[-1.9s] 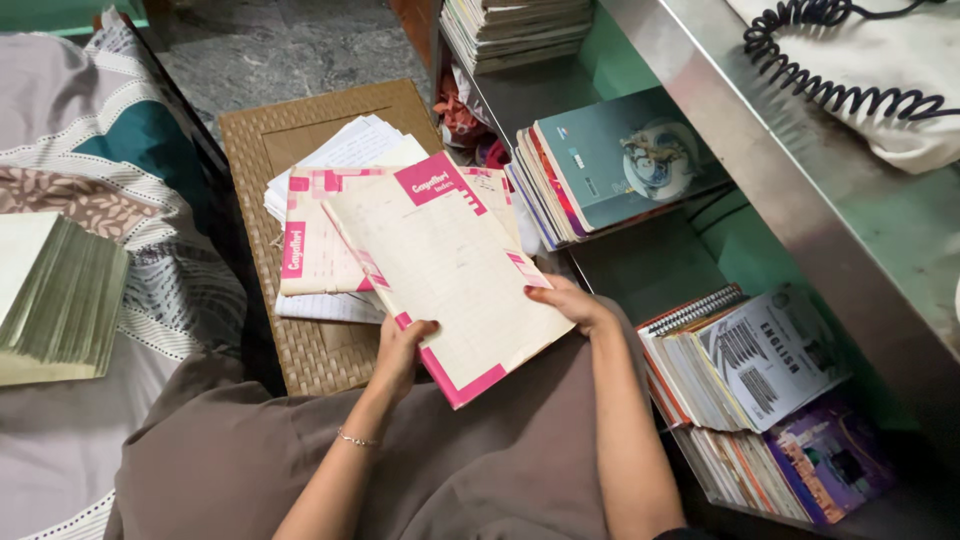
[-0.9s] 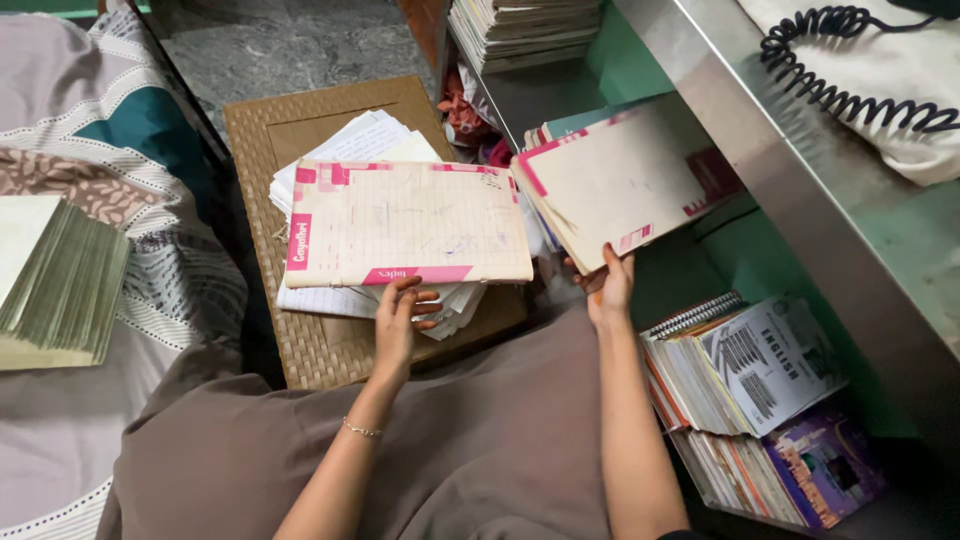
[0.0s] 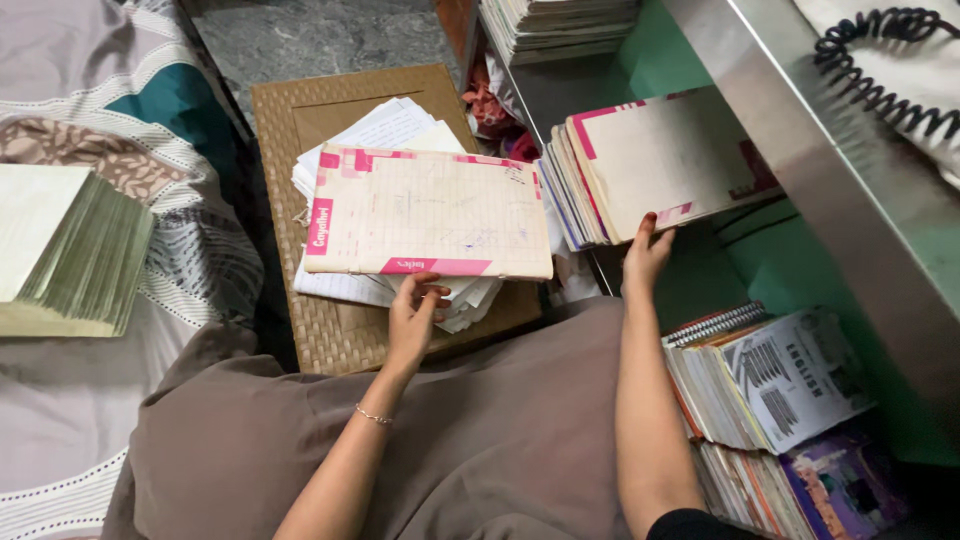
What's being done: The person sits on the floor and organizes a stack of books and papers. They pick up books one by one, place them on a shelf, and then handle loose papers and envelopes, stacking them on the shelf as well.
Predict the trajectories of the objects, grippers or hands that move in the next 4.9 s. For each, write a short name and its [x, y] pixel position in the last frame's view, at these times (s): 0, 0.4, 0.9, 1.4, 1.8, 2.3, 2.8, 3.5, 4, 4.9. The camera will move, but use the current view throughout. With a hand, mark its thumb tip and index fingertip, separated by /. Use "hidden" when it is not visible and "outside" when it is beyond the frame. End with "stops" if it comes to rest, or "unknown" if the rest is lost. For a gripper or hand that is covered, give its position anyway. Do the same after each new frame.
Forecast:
cream notebook with pink index label: [427, 213] [427, 213] [427, 213] [426, 215] [422, 211] [417, 213] [407, 218] [414, 248] [430, 249] [449, 253]
left hand: [434, 290]/[437, 277] [434, 291]/[436, 277] [438, 293]/[436, 278] [438, 296]/[439, 283] [441, 296]/[443, 281] [443, 301]/[442, 281] [416, 287]/[423, 288] [435, 305]/[437, 305] [430, 298]/[420, 290] [445, 304]/[422, 283]
right hand: [649, 214]/[668, 212] [638, 219]/[678, 217] [640, 219]/[676, 215] [513, 271]/[522, 241] [515, 280]/[511, 247] [513, 274]/[509, 255] [466, 310]/[467, 292] [533, 263]/[545, 233] [532, 262]/[544, 255] [529, 290]/[526, 292]

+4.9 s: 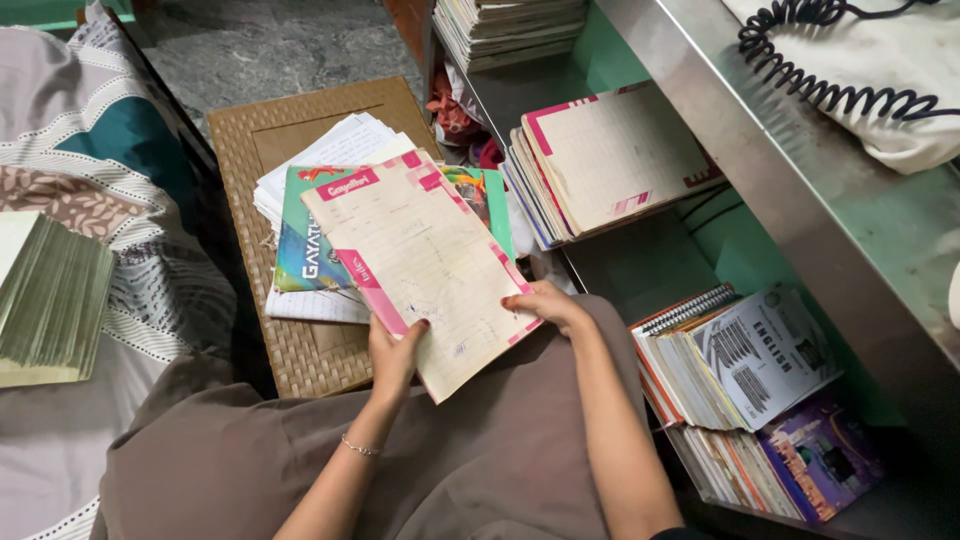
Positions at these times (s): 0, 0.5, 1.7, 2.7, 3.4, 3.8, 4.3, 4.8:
cream notebook with pink index label: [425, 270] [432, 262] [508, 184] [631, 157] [623, 166] [629, 158] [622, 150] [625, 162]
left hand: [422, 322]/[399, 302] [425, 321]/[402, 296] [367, 296]/[364, 286] [382, 302]/[381, 293] [385, 305]/[384, 297] [386, 303]/[386, 295] [387, 304]/[388, 295] [400, 311]/[394, 298]
right hand: [507, 302]/[504, 304] [509, 298]/[502, 296] [552, 261]/[550, 253] [617, 198]/[614, 191] [609, 231]/[650, 233] [571, 234]/[631, 211] [570, 225]/[624, 199] [567, 245]/[579, 236]

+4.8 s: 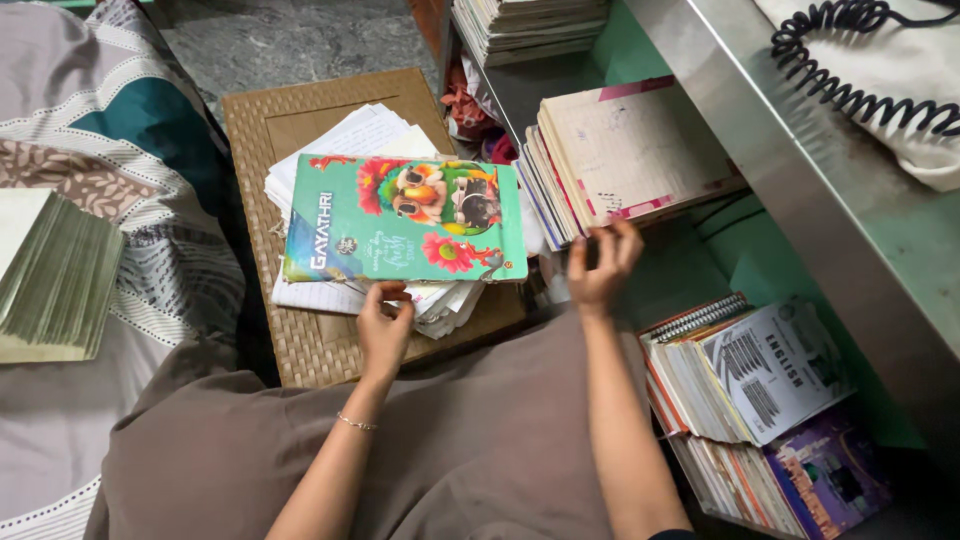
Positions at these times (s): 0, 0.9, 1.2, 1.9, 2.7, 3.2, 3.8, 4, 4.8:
green parrot-cover notebook: [406, 218] [395, 225] [379, 237] [380, 249] [446, 239] [429, 257] [468, 190] [542, 141] [663, 139]
left hand: [408, 301]/[403, 287] [412, 301]/[406, 291] [397, 289]/[400, 288] [388, 290]/[368, 280] [422, 314]/[407, 287] [405, 305]/[389, 285] [372, 281]/[389, 274] [395, 279]/[395, 271] [416, 294]/[409, 280]
right hand: [579, 240]/[591, 232] [516, 287]/[493, 253] [468, 316]/[471, 279] [503, 266]/[510, 251] [521, 280]/[511, 272] [508, 299]/[500, 274] [555, 260]/[552, 232] [597, 235]/[602, 216] [659, 201]/[652, 198]

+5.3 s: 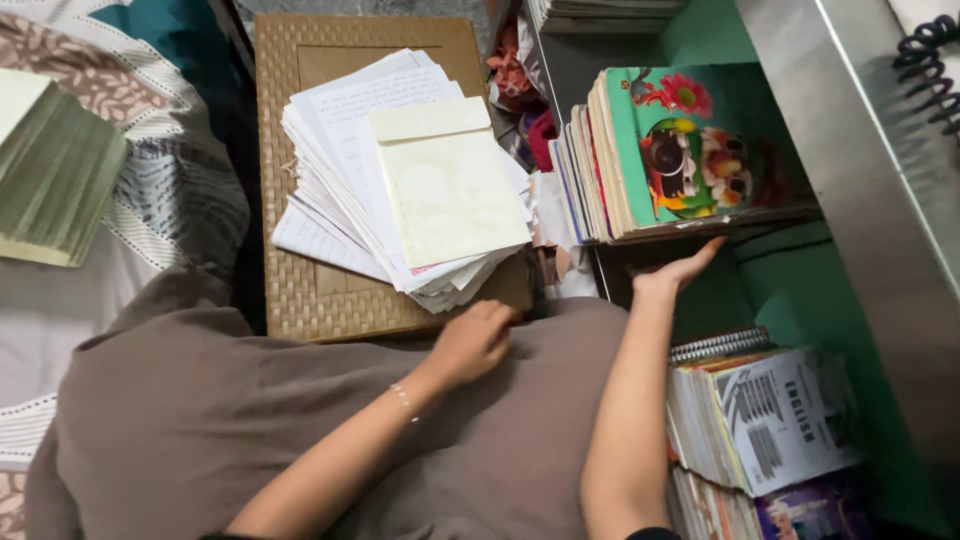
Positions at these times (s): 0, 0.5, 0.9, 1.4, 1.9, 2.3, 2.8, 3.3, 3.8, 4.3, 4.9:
stack of assorted notebooks: [615, 180] [624, 172] [621, 154] [618, 147] [632, 97] [622, 76] [624, 62] stops
single cream envelope: [450, 181] [450, 181] [450, 181] [450, 181] [450, 181] [450, 181] [450, 181] [450, 181] [450, 181] [483, 206] [560, 182]
left hand: [505, 337]/[507, 321] [545, 309]/[548, 278] [544, 310]/[546, 289] [546, 307]/[548, 286] [549, 308]/[548, 297] [544, 315]/[543, 309] [554, 314]/[554, 308] [547, 346]/[554, 329] [435, 284]/[426, 239] [448, 286]/[434, 243] [438, 283]/[424, 245]
right hand: [722, 242]/[682, 219] [738, 210]/[702, 167] [736, 191]/[691, 154] [724, 180]/[680, 152] [687, 108]/[642, 105] [662, 67]/[627, 67] [671, 108]/[646, 106] [549, 216]/[563, 206] [541, 263]/[575, 242] [555, 257]/[564, 247] [624, 245]/[621, 237]

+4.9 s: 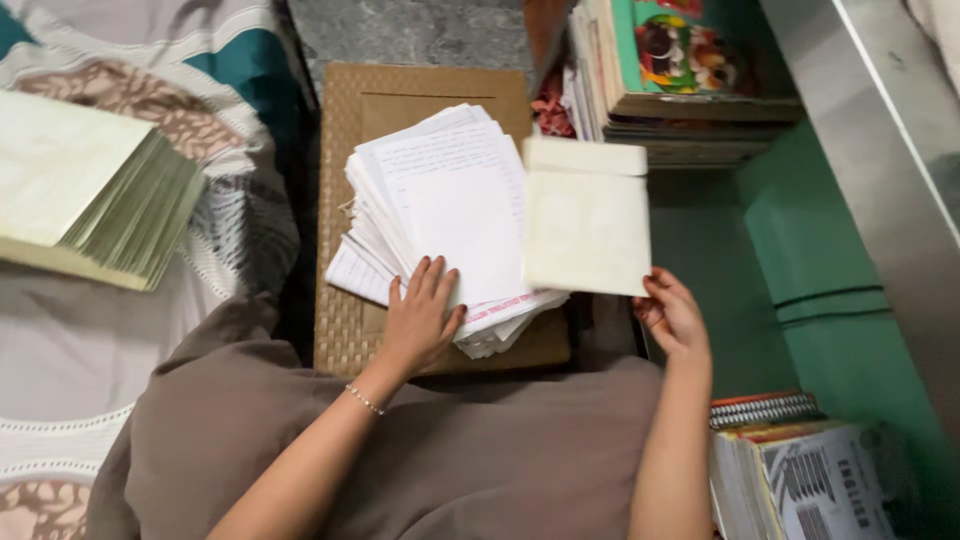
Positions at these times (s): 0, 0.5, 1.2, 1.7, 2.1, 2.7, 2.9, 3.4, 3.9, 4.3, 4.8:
single cream envelope: [586, 216] [684, 225] [677, 205] [677, 218] [665, 211] stops
bundle of cream envelopes: [67, 172] [67, 172] [67, 172] [67, 172] [67, 172] [82, 192] [85, 198] [43, 213] [39, 214] [76, 216] [351, 182]
left hand: [461, 308]/[450, 270] [468, 314]/[453, 270] [468, 311]/[456, 266] [475, 301]/[459, 255] [183, 183]/[141, 182] [88, 241]/[27, 298] [101, 246]/[41, 295] [57, 258]/[51, 298] [35, 259]/[16, 298] [79, 258]/[57, 301] [343, 238]/[290, 221]
right hand: [649, 281]/[646, 273] [656, 269]/[675, 263] [646, 250]/[680, 248] [673, 247]/[690, 240] [591, 254]/[591, 248] [462, 261]/[471, 247] [462, 262]/[470, 245] [317, 184]/[324, 177] [58, 175]/[112, 169] [104, 181]/[152, 169] [413, 177]/[422, 186]

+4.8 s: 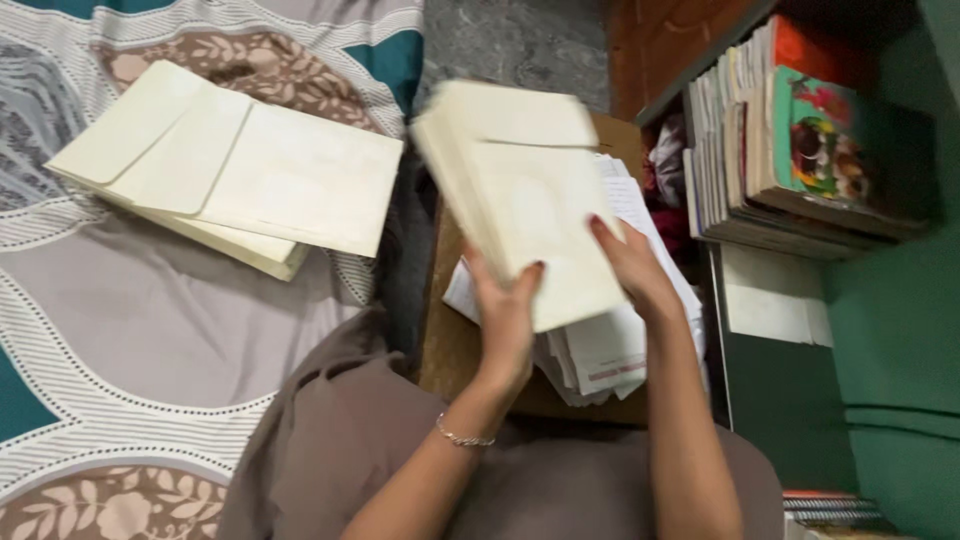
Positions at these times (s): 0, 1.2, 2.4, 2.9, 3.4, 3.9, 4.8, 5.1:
bundle of cream envelopes: [522, 202] [647, 267] stops
bundle of cream envelopes: [225, 168] [225, 170] [234, 178] [492, 161] [638, 265] [636, 257] [658, 255] [658, 255]
single cream envelope: hidden hidden hidden hidden hidden [658, 280] [786, 302] [746, 296]
left hand: [539, 266]/[471, 230] [228, 223]/[222, 231] [233, 212]/[200, 228] [467, 209]/[420, 165] [592, 278]/[572, 245] [580, 259]/[571, 238] [607, 262]/[566, 232] [614, 253]/[576, 201]
right hand: [592, 217]/[582, 223] [308, 173]/[331, 104] [302, 153]/[325, 180] [571, 172]/[556, 176] [673, 283]/[678, 295] [698, 295]/[687, 273] [795, 339]/[798, 331] [753, 318]/[767, 325]

